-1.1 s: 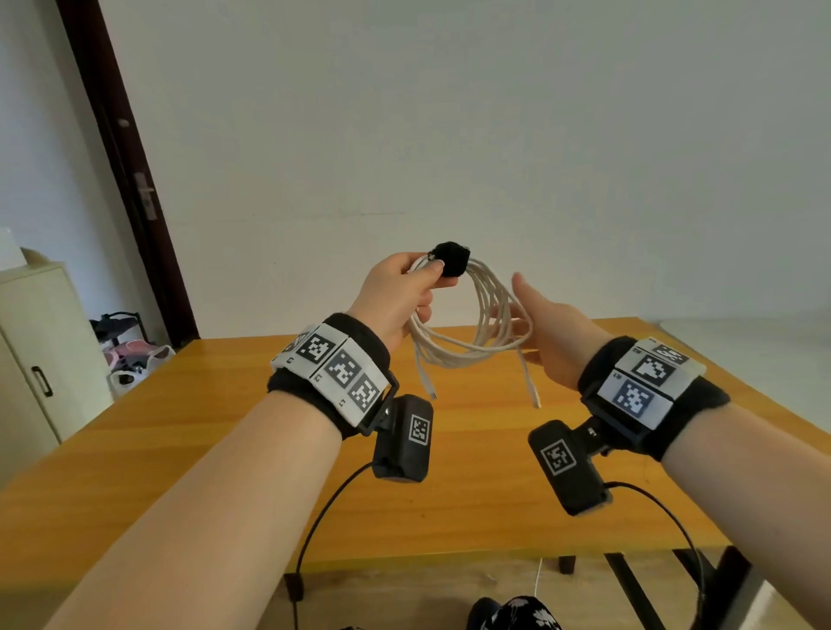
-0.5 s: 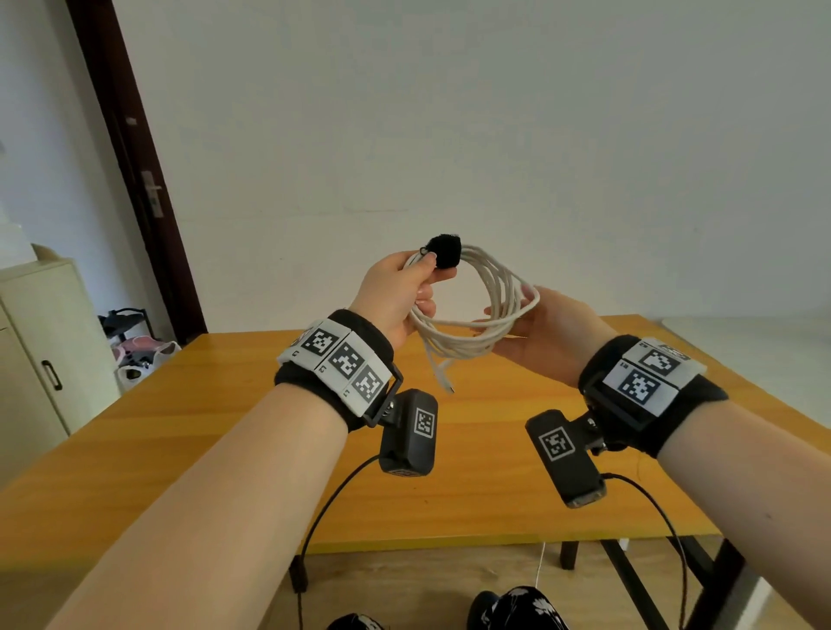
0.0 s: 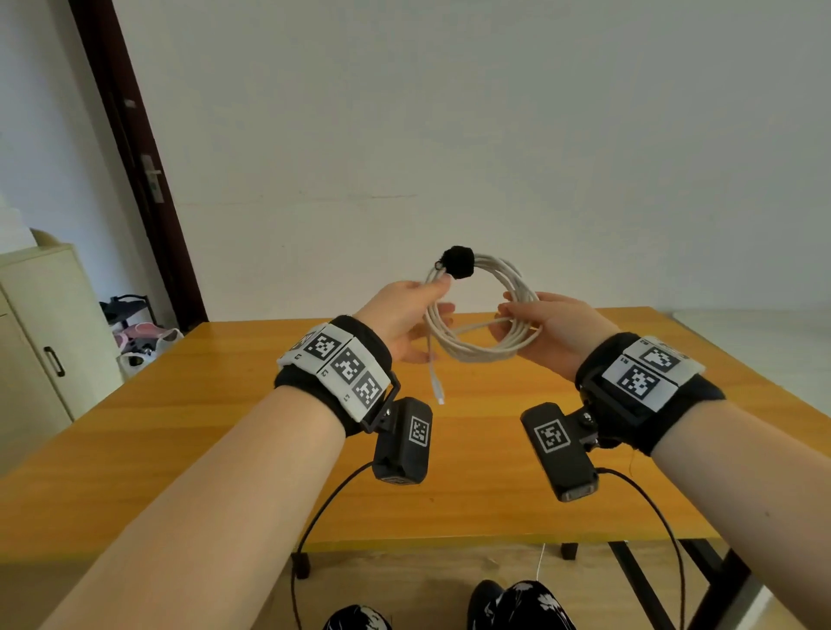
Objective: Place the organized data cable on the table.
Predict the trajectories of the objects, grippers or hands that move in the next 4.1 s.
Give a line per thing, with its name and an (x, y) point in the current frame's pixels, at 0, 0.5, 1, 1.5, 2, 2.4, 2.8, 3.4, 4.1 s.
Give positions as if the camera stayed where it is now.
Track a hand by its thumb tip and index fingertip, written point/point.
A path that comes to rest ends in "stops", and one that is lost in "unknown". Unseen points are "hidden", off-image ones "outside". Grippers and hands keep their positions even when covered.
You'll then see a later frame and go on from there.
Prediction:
coiled white cable with black Velcro strap: (479, 307) (471, 299) (473, 296) (479, 299) (478, 304) (476, 295) (465, 302) (456, 305) (447, 297)
left hand: (451, 281)/(453, 296) (438, 304)/(445, 305) (446, 307)/(456, 288) (454, 312)/(462, 308) (454, 313)/(462, 314) (454, 296)/(461, 302) (452, 321)/(443, 319) (446, 321)/(437, 326) (419, 304)/(421, 310)
right hand: (503, 308)/(497, 298) (491, 317)/(487, 307) (494, 314)/(488, 305) (507, 311)/(495, 301) (505, 317)/(493, 310) (501, 300)/(491, 296) (482, 330)/(487, 307) (471, 337)/(473, 317) (482, 298)/(477, 306)

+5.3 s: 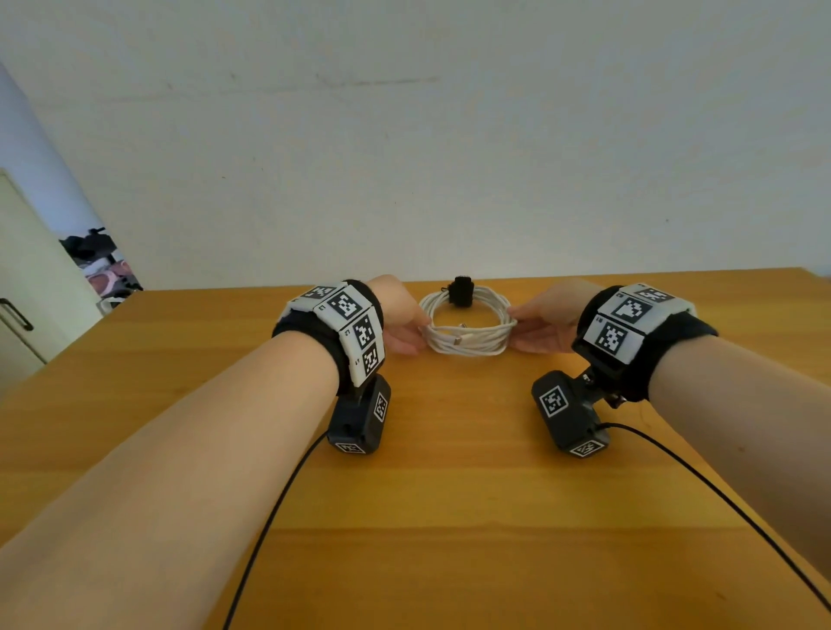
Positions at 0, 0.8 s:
right hand: (505, 318)/(500, 329) (520, 319)/(517, 325)

